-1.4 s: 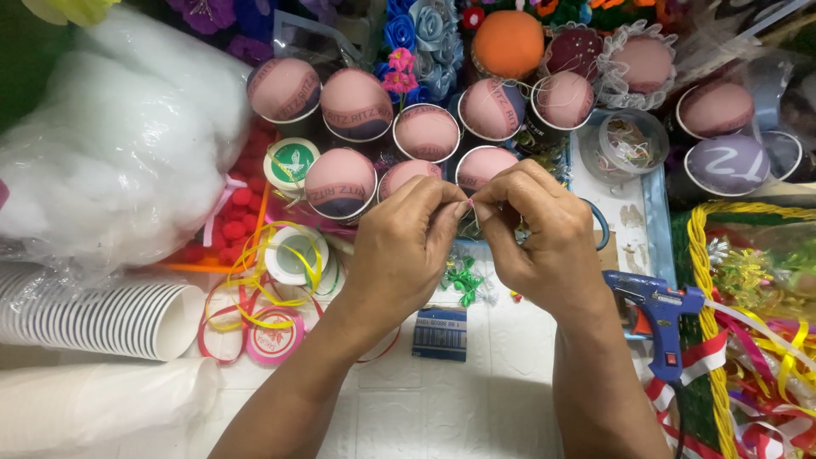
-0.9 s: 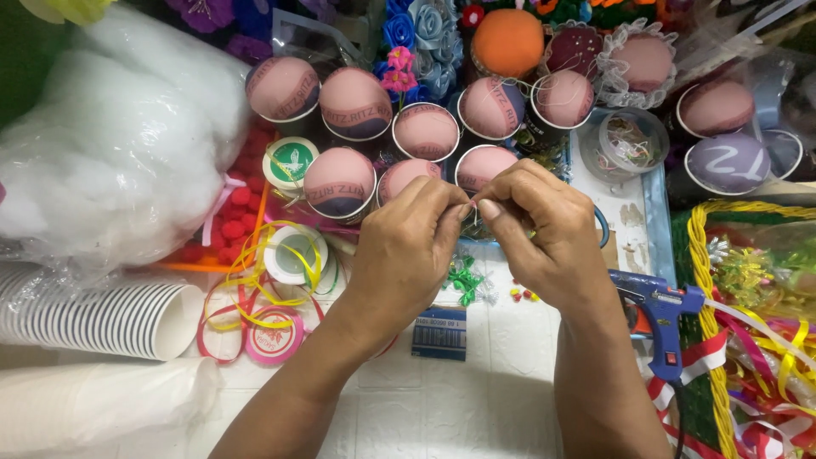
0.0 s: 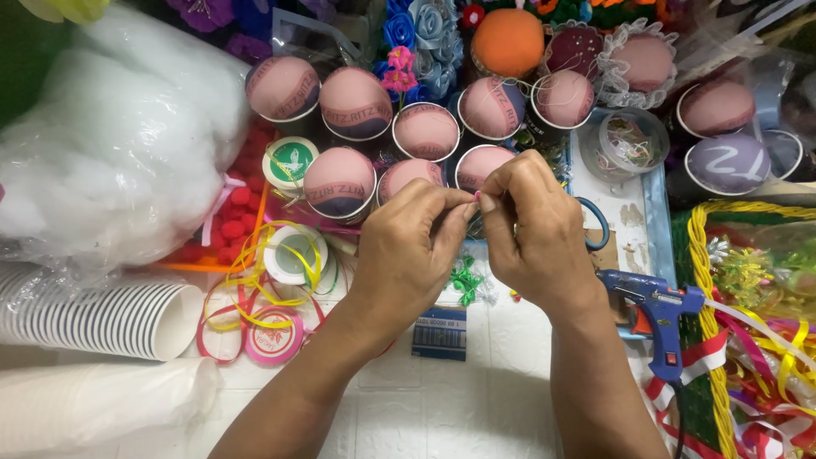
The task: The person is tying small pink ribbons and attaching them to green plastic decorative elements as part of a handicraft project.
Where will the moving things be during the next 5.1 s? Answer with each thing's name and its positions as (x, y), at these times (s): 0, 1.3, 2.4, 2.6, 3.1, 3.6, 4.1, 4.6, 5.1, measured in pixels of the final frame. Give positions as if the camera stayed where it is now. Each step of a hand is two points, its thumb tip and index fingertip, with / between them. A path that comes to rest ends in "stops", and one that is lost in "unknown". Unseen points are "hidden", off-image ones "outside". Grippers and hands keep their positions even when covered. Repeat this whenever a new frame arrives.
thin pink ribbon: (477, 196) (457, 195) (464, 197) (465, 197) (462, 197) (451, 202) (448, 196) (443, 192) (452, 200)
left hand: (470, 206)/(471, 203) (452, 201)/(465, 208) (453, 196)/(462, 202) (460, 203)/(469, 197) (453, 200)/(462, 201) (446, 206)/(454, 213) (440, 202)/(450, 210) (439, 200)/(451, 206) (446, 199)/(458, 202)
right hand: (490, 190)/(494, 199) (475, 196)/(458, 204) (475, 193)/(471, 201) (479, 189)/(477, 197) (475, 189)/(470, 197) (468, 200)/(453, 210) (467, 197)/(452, 206) (466, 200)/(444, 204) (465, 196)/(450, 198)

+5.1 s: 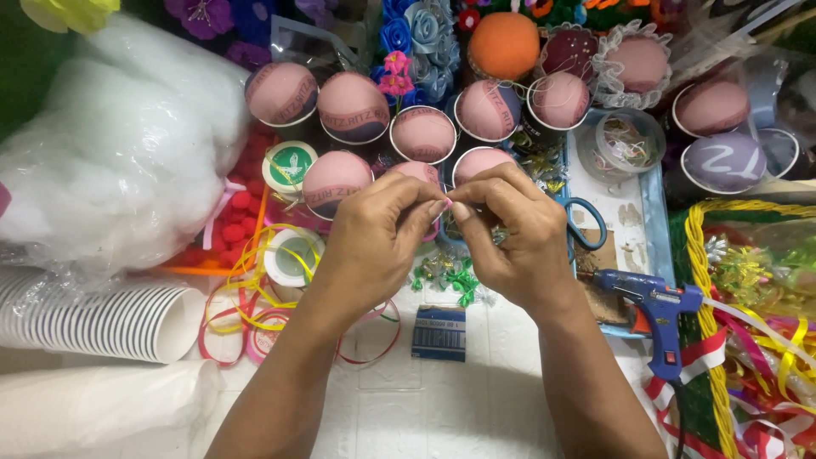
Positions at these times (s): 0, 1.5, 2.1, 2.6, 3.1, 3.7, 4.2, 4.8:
needle with white thread: (449, 194) (444, 188) (446, 175) hidden hidden (444, 190) (445, 185) hidden
right hand: (460, 198)/(445, 199) (455, 202)/(449, 208) (467, 198)/(440, 190) (462, 197)/(455, 199) (469, 195)/(464, 201) (459, 204)/(454, 208) (454, 203)/(436, 200) (461, 199)/(453, 201)

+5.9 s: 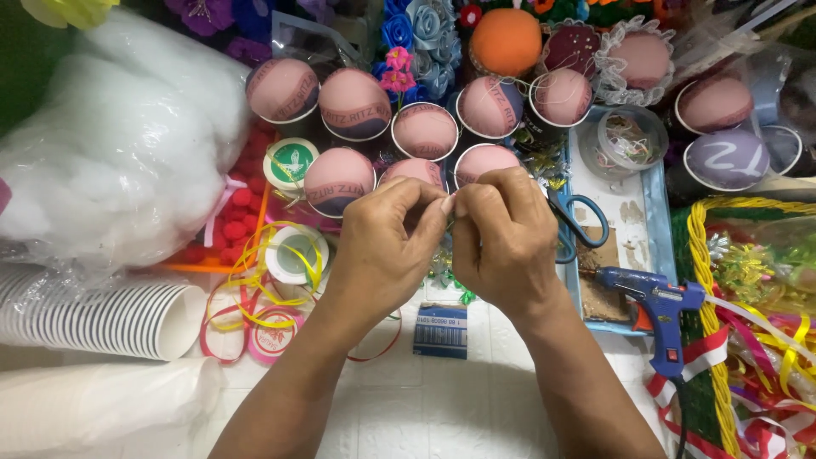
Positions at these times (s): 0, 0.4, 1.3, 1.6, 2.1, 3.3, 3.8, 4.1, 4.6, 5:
thin pink ribbon: (450, 196) (441, 186) (458, 195) (456, 195) (445, 193) (425, 218) (420, 279) (420, 291) stops
needle with white thread: (447, 186) (446, 177) hidden hidden (447, 184) (448, 194) (440, 253) (437, 269) (434, 279) (449, 290)
left hand: (442, 199)/(452, 207) (431, 188)/(441, 199) (453, 197)/(463, 198) (450, 200)/(457, 200) (435, 201)/(446, 204) (443, 179)/(449, 187) (426, 251)/(436, 248) (422, 264)/(434, 258) (423, 266)/(435, 261) (418, 272)/(434, 272)
right hand: (461, 196)/(456, 206) (453, 197)/(437, 195) (474, 189)/(467, 196) (469, 189)/(464, 198) (454, 199)/(449, 204) (475, 225)/(455, 204) (475, 273)/(456, 260) (472, 277)/(448, 271) (447, 279)/(441, 280) (469, 284)/(457, 286)

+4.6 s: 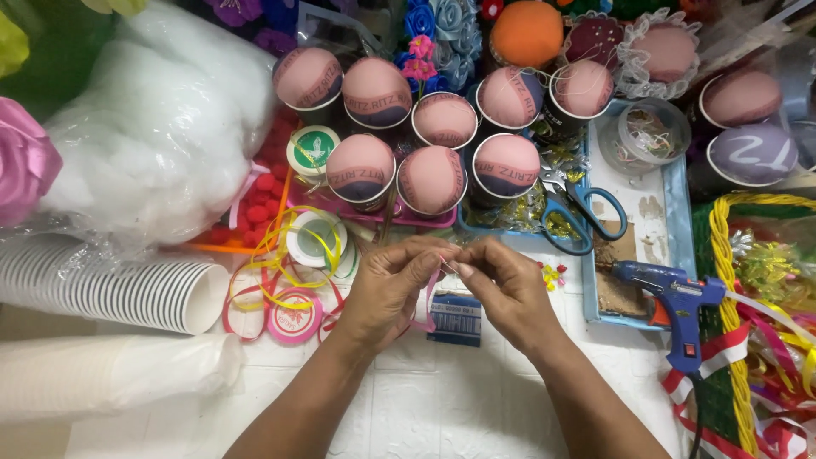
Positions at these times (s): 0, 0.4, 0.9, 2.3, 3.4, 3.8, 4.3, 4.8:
needle with white thread: (449, 264) (465, 272) (458, 273) (453, 272) stops
right hand: (462, 265)/(456, 265) (484, 267)/(472, 268) (474, 274)/(459, 276) stops

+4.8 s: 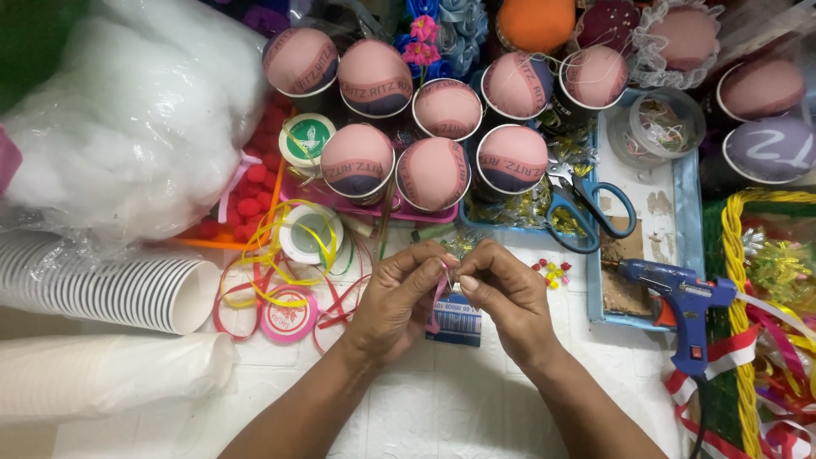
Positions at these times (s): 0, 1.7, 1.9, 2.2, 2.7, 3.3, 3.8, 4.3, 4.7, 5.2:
thin pink ribbon: (442, 280) (413, 280) (406, 289) (403, 299) (411, 274) (417, 280) stops
needle with white thread: (453, 272) hidden hidden hidden (647, 325) (449, 255) (436, 260) stops
left hand: (441, 261)/(454, 260) (419, 240)/(429, 231) (411, 238)/(423, 231) (414, 244)/(426, 240) (419, 244)/(434, 249) (427, 249)/(444, 254) stops

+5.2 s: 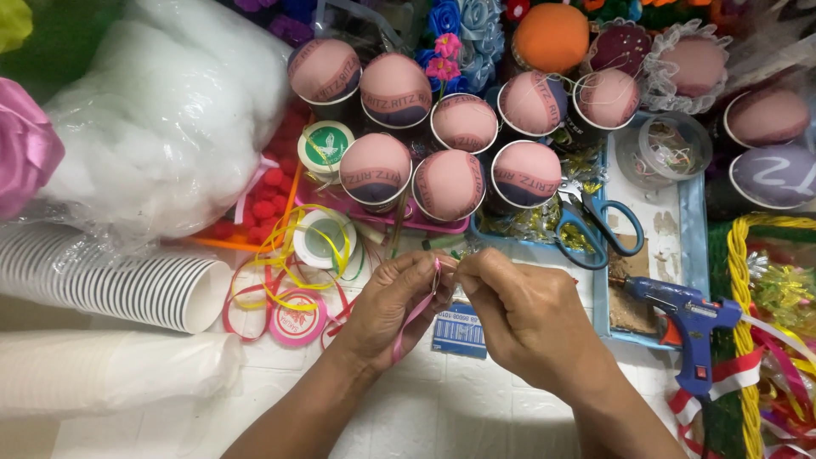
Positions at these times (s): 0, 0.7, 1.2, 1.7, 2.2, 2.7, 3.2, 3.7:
needle with white thread: (449, 268) (451, 265) (447, 262) (444, 258) (439, 252) (438, 252) (430, 257) (438, 259)
left hand: (433, 261)/(449, 263) (432, 262)/(450, 265) (433, 259)/(447, 262) (430, 257)/(444, 254) (426, 253)/(439, 248) (424, 253)/(437, 249) (422, 249)/(434, 245) (432, 251)/(441, 245)
right hand: (472, 279)/(469, 287) (467, 277)/(470, 286) (468, 274)/(469, 283) (458, 262)/(447, 275) (450, 259)/(443, 263) (454, 261)/(446, 273) (449, 259)/(438, 270) (447, 261)/(444, 275)

